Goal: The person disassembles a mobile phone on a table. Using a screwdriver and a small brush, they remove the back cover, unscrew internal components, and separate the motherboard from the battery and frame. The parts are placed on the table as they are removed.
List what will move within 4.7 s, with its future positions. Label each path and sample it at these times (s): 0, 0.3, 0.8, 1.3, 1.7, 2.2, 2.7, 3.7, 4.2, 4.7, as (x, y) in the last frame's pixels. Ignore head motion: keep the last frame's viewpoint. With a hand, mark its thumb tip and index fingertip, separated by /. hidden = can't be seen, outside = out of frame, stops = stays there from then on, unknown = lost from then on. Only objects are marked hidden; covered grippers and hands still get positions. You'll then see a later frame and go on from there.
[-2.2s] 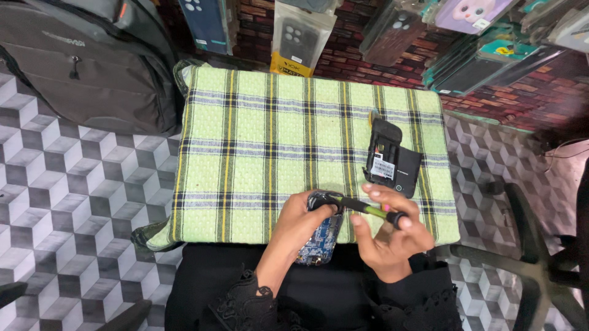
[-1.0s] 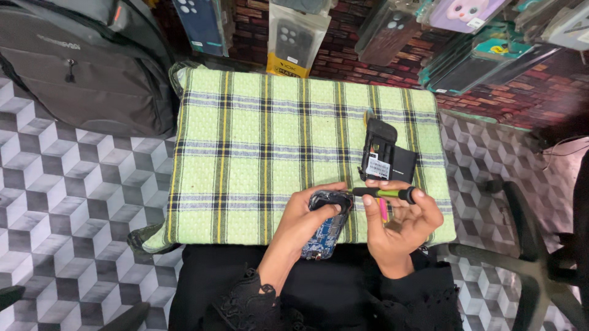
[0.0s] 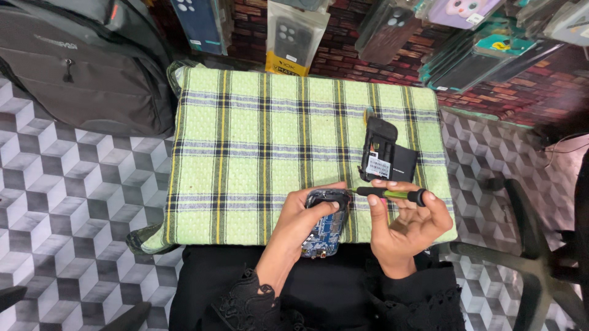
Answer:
black and green screwdriver: (389, 193) (392, 192) (367, 202) (373, 204) (366, 205) (359, 208) (360, 206) stops
right hand: (372, 198)/(422, 191) (376, 196)/(429, 194) (352, 207)/(406, 206) (358, 209)/(413, 207) (350, 207)/(399, 209) (350, 212)/(392, 216) (359, 213)/(399, 214) (347, 212)/(394, 213) (355, 211)/(400, 208) (352, 206)/(399, 208)

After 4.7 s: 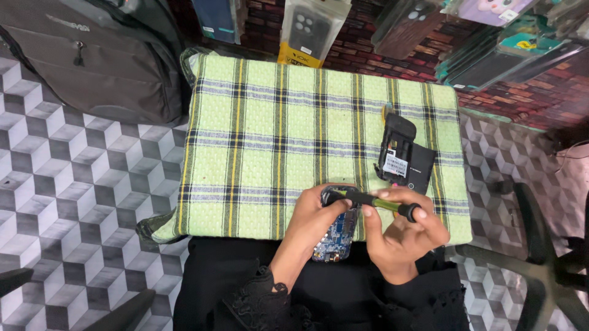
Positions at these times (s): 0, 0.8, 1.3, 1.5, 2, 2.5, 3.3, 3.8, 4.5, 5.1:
black and green screwdriver: (376, 201) (372, 206) (379, 207) (378, 208) (379, 207) (378, 211) (396, 212) (412, 185) (415, 190) (416, 180)
left hand: (349, 202)/(355, 190) (350, 203)/(357, 190) (351, 205)/(358, 192) (352, 206)/(357, 193) (352, 205)/(359, 191) (352, 206)/(358, 191) (353, 206)/(361, 191) (355, 210)/(349, 163) (360, 206)/(355, 171) (345, 192)/(347, 174)
right hand: (365, 203)/(416, 208) (358, 212)/(409, 215) (375, 211)/(416, 214) (377, 212)/(414, 222) (376, 210)/(416, 215) (372, 211)/(412, 221) (380, 209)/(443, 220) (395, 186)/(450, 186) (397, 190)/(453, 194) (424, 178)/(460, 149)

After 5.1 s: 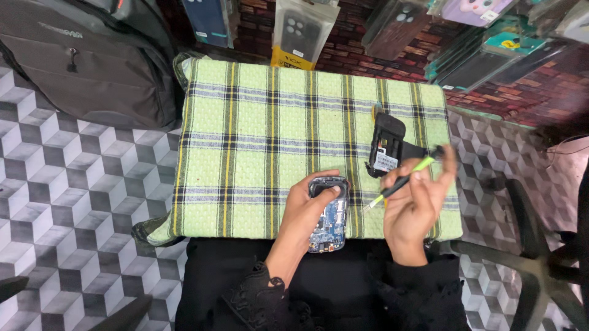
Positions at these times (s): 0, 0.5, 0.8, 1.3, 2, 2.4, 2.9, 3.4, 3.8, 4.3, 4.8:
black and green screwdriver: (405, 177) (354, 194) (353, 206) (355, 206) (353, 200) (342, 231) (351, 225) (350, 226) (332, 244) (325, 240) (312, 240)
blue phone motherboard: (328, 218) (322, 219) (322, 217) (322, 216) (321, 216) (307, 205) (305, 199) (302, 196) (310, 195) (310, 192) (306, 194)
phone front frame with white screen backing: (328, 215) (322, 217) (322, 214) (322, 213) (321, 213) (307, 204) (305, 198) (302, 195) (310, 194) (310, 192) (306, 194)
left hand: (337, 191)/(339, 174) (333, 191)/(336, 174) (309, 168)/(335, 175) (308, 168)/(333, 175) (331, 182)/(335, 173) (306, 168)/(308, 160) (299, 161)/(303, 154) (295, 159)/(300, 151) (300, 160)/(308, 152) (302, 160)/(313, 153) (299, 160)/(307, 155)
right hand: (412, 174)/(446, 146) (326, 208)/(339, 180) (326, 208)/(335, 183) (327, 204)/(336, 179) (326, 200)/(337, 176) (321, 239)/(321, 218) (319, 239)/(330, 203) (319, 233)/(330, 205) (303, 241)/(310, 215) (301, 237)/(304, 216) (301, 236)/(297, 219)

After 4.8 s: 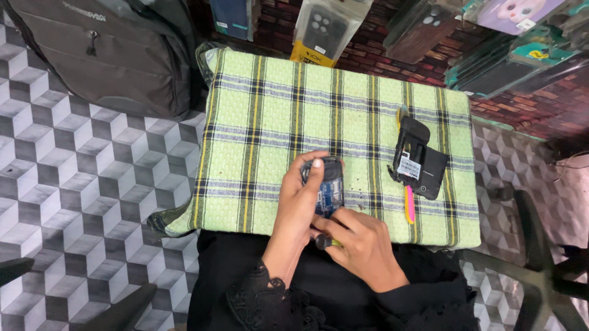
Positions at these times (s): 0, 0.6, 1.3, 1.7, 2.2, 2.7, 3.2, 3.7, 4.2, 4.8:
black and green screwdriver: (329, 242) (364, 237) (341, 237) (328, 240) (326, 243) (338, 230) (416, 188) (408, 183) (406, 189) (371, 207)
blue phone motherboard: (325, 195) (328, 201) (332, 199) (330, 202) (327, 201) (327, 201) (330, 205) (329, 205) (332, 205) (337, 213)
phone front frame with white screen backing: (325, 195) (328, 201) (332, 199) (330, 202) (327, 201) (328, 201) (330, 205) (329, 205) (333, 205) (335, 210)
left hand: (320, 160)/(328, 155) (324, 161)/(333, 158) (327, 164)/(337, 161) (323, 167)/(332, 163) (315, 167)/(324, 165) (318, 166)/(328, 163) (328, 168)/(333, 162) (331, 184)/(331, 160) (338, 181)/(340, 168) (336, 172)/(350, 170)
right hand: (318, 237)/(315, 219) (333, 225)/(336, 212) (318, 232)/(321, 220) (318, 242)/(320, 223) (321, 243)/(319, 229) (321, 234)/(318, 219) (387, 187)/(405, 169) (389, 183)/(410, 174) (378, 186)/(396, 173) (343, 203)/(358, 178)

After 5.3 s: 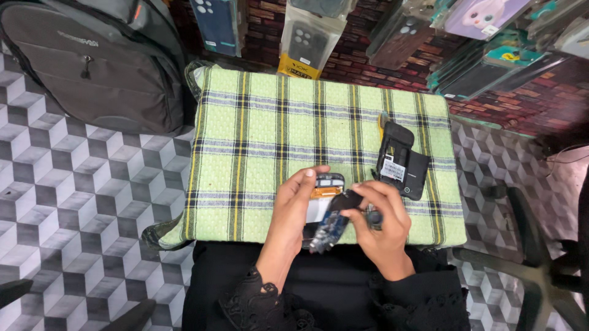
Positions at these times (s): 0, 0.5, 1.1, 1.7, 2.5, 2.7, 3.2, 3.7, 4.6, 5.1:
black and green screwdriver: (374, 219) (421, 194) (433, 192) (395, 202) (459, 164) (453, 163) (430, 184) (431, 190) stops
blue phone motherboard: (333, 222) (374, 200) (373, 195) (335, 200) (310, 183) (311, 183) (313, 182) (312, 181) (327, 181) (329, 180)
phone front frame with white screen backing: (320, 207) (314, 206) (277, 196) (265, 200) stops
pink and yellow toothbrush: (396, 185) (396, 185) (396, 185) (396, 185) (396, 185) (396, 185) (396, 185) (396, 185) (384, 176) (387, 169)
left hand: (311, 170)/(329, 170) (317, 179)/(318, 169) (272, 170)/(260, 152) (321, 175)/(344, 181) (283, 159)/(323, 161) (285, 160)/(323, 161) (286, 159)/(325, 160) (279, 160)/(327, 155) (316, 202)/(326, 144) (319, 181)/(328, 146)
right hand: (345, 207)/(358, 186) (385, 182)/(400, 161) (386, 178)/(401, 158) (344, 187)/(360, 163) (499, 176)/(507, 162) (461, 171)/(466, 161) (425, 192)/(429, 173) (419, 188)/(430, 177) (372, 202)/(382, 195) (384, 205)/(380, 184)

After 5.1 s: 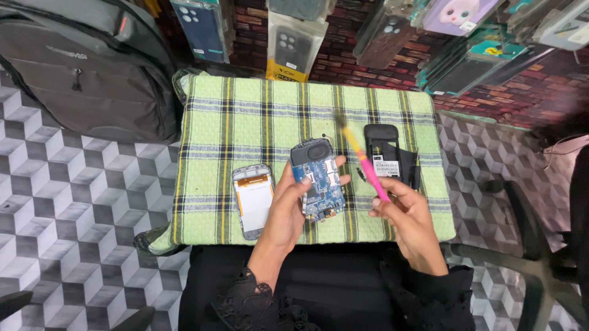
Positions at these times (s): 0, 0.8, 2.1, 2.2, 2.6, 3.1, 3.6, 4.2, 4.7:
blue phone motherboard: (318, 179) (296, 171) (275, 167) (273, 165) (273, 165) (314, 182) (323, 191) stops
pink and yellow toothbrush: (366, 165) (325, 204) (336, 220) (337, 210) (351, 193) (353, 211) (346, 216) (349, 226) (335, 227)
left hand: (307, 180)/(316, 146) (245, 166)/(289, 136) (218, 171)/(263, 134) (215, 172)/(258, 135) (214, 171)/(261, 133) (279, 168)/(305, 143) (280, 167)/(307, 151) (282, 167)/(309, 150) (285, 173)/(316, 148)
right hand: (376, 203)/(372, 182) (352, 210)/(351, 199) (369, 217)/(366, 210) (374, 207)/(373, 201) (388, 194)/(389, 185) (348, 225)/(357, 214) (340, 232)/(347, 215) (334, 237)/(345, 225) (330, 239)/(335, 225)

